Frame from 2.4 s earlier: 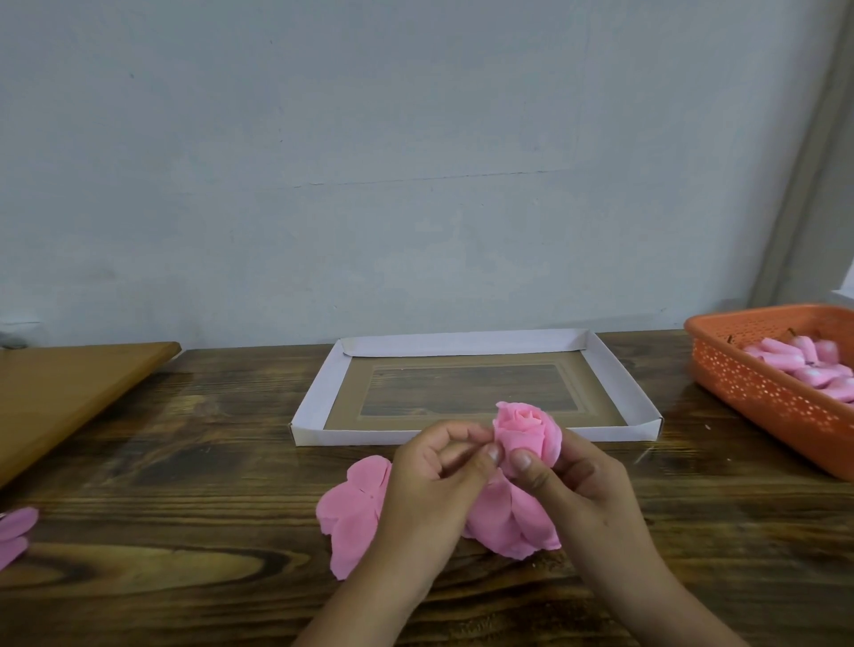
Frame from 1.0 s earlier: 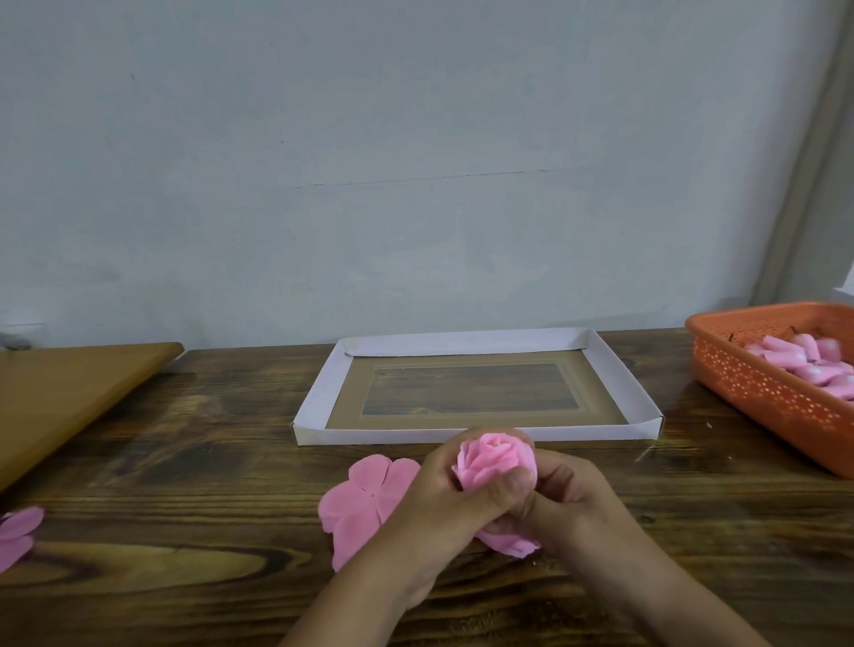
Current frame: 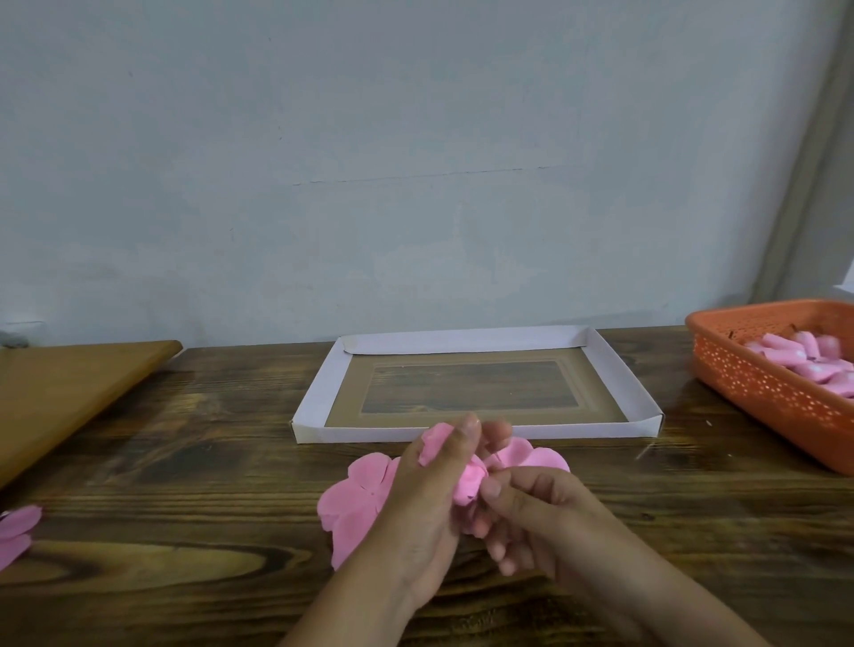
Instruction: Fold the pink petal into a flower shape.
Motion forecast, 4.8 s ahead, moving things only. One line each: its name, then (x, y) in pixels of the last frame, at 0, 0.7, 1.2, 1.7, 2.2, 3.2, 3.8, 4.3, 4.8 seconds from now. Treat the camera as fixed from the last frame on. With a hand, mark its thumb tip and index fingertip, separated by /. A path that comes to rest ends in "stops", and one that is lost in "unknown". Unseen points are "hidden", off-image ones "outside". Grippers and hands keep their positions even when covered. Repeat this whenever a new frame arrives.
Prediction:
folded pink rose: (456, 463) (468, 459) (463, 459) (455, 469) (455, 474) (463, 484) (470, 486) stops
left hand: (487, 411)/(512, 434) (526, 445)/(517, 431) (531, 460)/(533, 451) (481, 412)/(514, 453) (480, 411)/(504, 458) (476, 406)/(502, 459) (468, 420)/(476, 478) (466, 414)/(464, 483) (479, 423)/(466, 487)
right hand: (470, 484)/(462, 515) (487, 472)/(456, 487) (468, 475)/(449, 474) (457, 512)/(448, 509) (467, 507)/(473, 555) (451, 499)/(456, 499) (458, 521)/(466, 464) (458, 493)/(447, 510) (454, 512)/(445, 492)

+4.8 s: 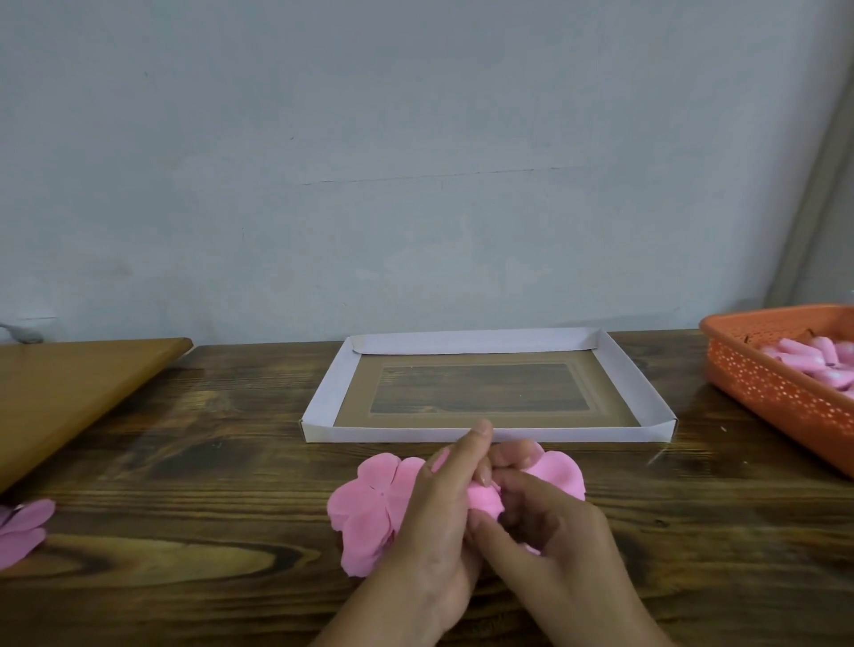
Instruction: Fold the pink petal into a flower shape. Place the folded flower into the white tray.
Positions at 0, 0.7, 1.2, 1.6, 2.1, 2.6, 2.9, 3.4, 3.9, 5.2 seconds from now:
folded pink rose: (480, 494) (482, 496) (482, 498) (483, 499) (486, 502) (486, 498) (523, 433) (526, 440) (515, 449) (375, 350)
left hand: (492, 425)/(478, 490) (489, 421)/(490, 489) (480, 412)/(479, 487) (492, 419)/(488, 489) (482, 413)/(484, 496) (487, 410)/(529, 475) (523, 423)/(503, 412) (527, 455)/(515, 436) (552, 474)/(513, 437) (382, 357)/(349, 345)
right hand: (465, 515)/(457, 494) (465, 513)/(454, 503) (463, 518)/(452, 498) (466, 517)/(449, 493) (469, 515)/(457, 525) (475, 507)/(459, 504) (534, 460)/(505, 455) (516, 462)/(511, 439) (505, 490)/(523, 459) (508, 508)/(509, 462)

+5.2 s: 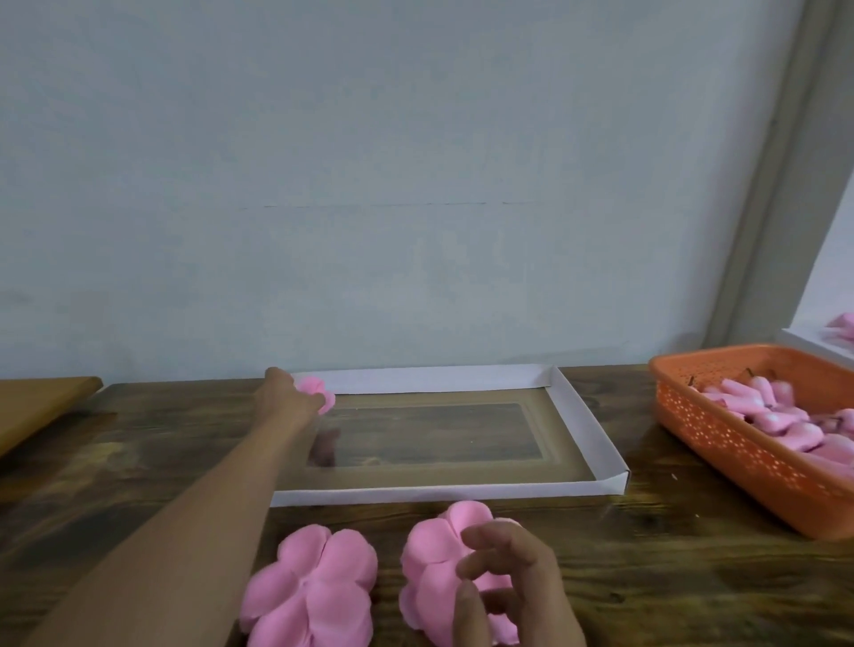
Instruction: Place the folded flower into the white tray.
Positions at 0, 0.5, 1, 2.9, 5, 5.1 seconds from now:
folded pink rose: (315, 394) (315, 390) (308, 395) (292, 410) stops
pink bud with short stem: hidden hidden hidden hidden (698, 370) (635, 411)
left hand: (323, 400)/(287, 386) (322, 396)/(296, 390) (280, 375)/(269, 385) unknown

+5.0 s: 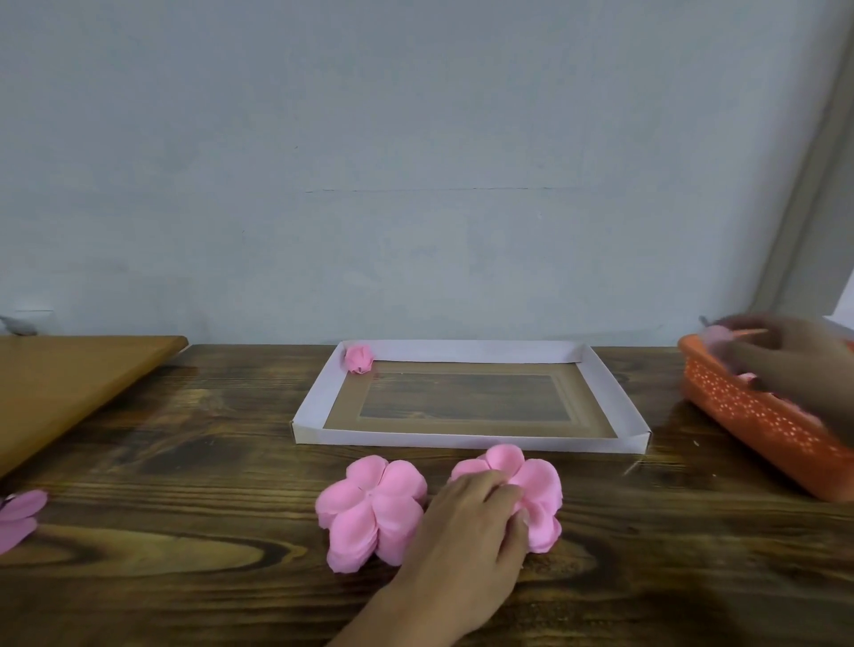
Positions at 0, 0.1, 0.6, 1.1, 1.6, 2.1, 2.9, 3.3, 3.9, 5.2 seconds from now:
pink bud with short stem: (721, 339) (657, 368) (533, 467) (543, 456) (545, 456) (552, 449) (548, 453) (547, 454) (542, 459) (527, 469)
left hand: (520, 505)/(527, 508) (519, 507)/(529, 510) (509, 496)/(519, 446) (521, 485)/(510, 446) (478, 482)/(489, 471) (471, 476)/(477, 498) (467, 473)/(463, 446) (466, 460)/(477, 447) (482, 452)/(481, 464) (488, 488)/(490, 452)
right hand: (707, 337)/(713, 333) (649, 366)/(649, 358) (524, 480)/(517, 467) (525, 465)/(521, 447) (541, 458)/(536, 452) (549, 452)/(545, 446) (546, 456)/(540, 451) (544, 460)/(540, 451) (542, 463)/(533, 455) (522, 481)/(524, 464)

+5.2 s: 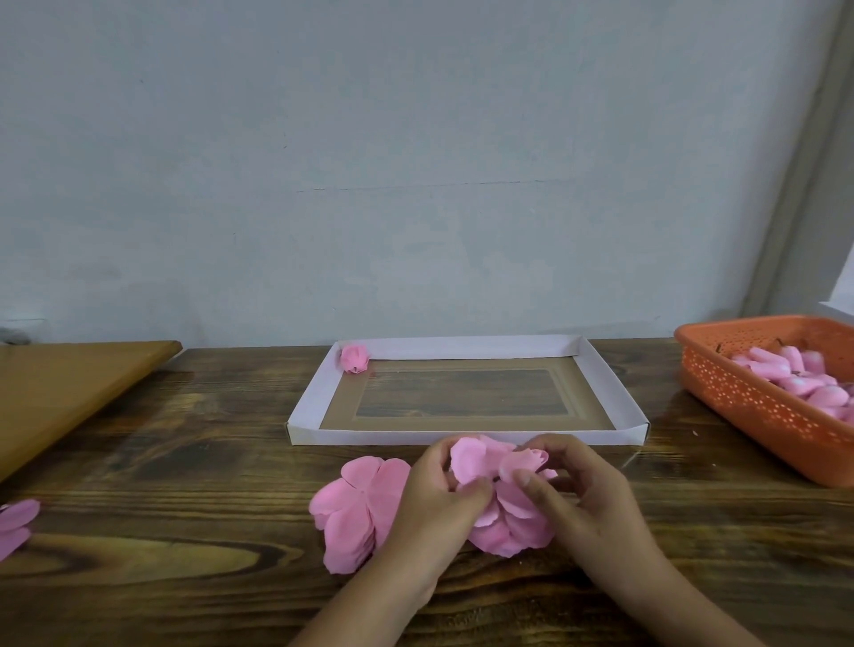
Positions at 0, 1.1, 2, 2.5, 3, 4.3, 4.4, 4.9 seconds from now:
pink five-lobed petal sheet: (496, 480) (506, 474) (509, 482) (508, 486) (509, 492) (507, 491) (508, 491) (517, 492)
left hand: (484, 484)/(486, 447) (512, 479)/(511, 465) (511, 467)/(518, 465) (477, 455)/(492, 455) (481, 437)/(519, 459) (484, 455)/(493, 452) (488, 456)/(502, 456) (507, 468)/(503, 440)
right hand: (518, 475)/(520, 458) (517, 482)/(530, 418) (521, 470)/(508, 451) (517, 475)/(507, 450) (518, 478)/(501, 457) (513, 482)/(499, 456) (514, 483)/(498, 458) (518, 476)/(515, 432)

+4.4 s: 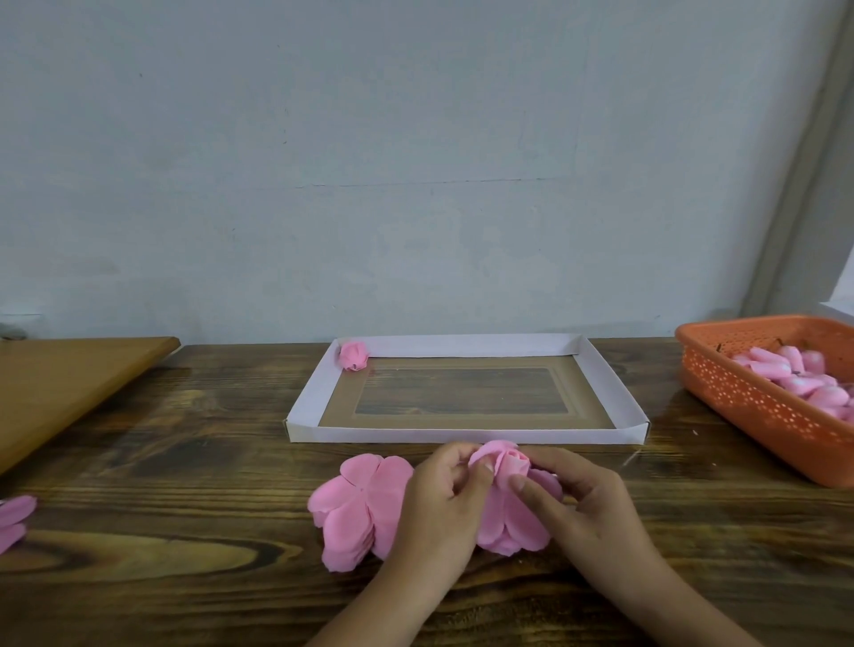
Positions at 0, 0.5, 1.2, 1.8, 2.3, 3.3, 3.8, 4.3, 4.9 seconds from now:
pink bud with short stem: (512, 466) (517, 457) (521, 459) (534, 445) (527, 453) (528, 454) (527, 454) (521, 453) (512, 455)
left hand: (489, 454)/(502, 454) (508, 466)/(503, 438) (509, 468)/(508, 443) (506, 472)/(497, 434) (473, 464)/(462, 440) (487, 478)/(496, 444) (508, 473)/(505, 450) (513, 458)/(516, 447) (517, 461)/(521, 435)
right hand: (515, 481)/(499, 456) (518, 474)/(516, 430) (520, 477)/(509, 453) (539, 460)/(523, 438) (524, 471)/(515, 443) (522, 465)/(511, 451) (526, 471)/(510, 444) (523, 473)/(504, 455) (524, 474)/(499, 454)

